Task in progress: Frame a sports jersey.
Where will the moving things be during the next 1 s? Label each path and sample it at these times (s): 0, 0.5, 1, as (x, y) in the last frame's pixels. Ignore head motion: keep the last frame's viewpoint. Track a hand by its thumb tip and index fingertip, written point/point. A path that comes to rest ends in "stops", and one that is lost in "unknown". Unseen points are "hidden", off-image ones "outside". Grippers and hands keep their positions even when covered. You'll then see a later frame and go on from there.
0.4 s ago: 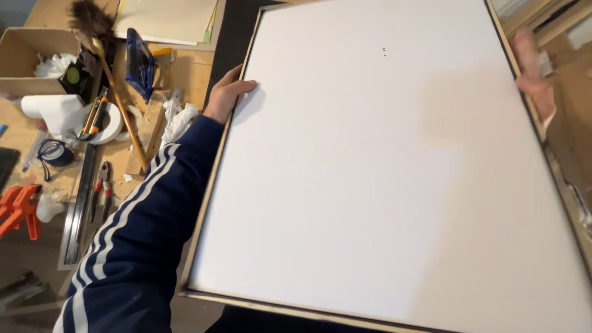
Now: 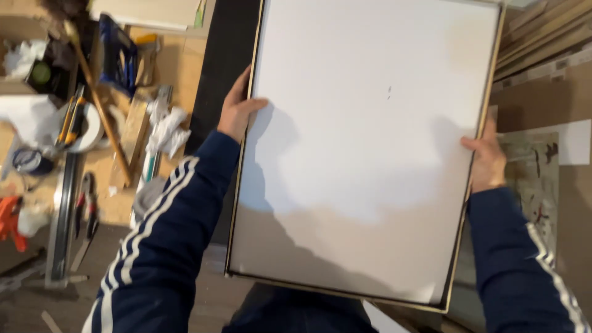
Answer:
wooden picture frame with white backing board: (359, 141) (354, 117) (355, 115)
left hand: (264, 104)/(254, 69) (280, 90)/(271, 63) (278, 94)/(269, 61)
right hand: (466, 143)/(479, 104) (428, 121)/(436, 93) (417, 120)/(435, 93)

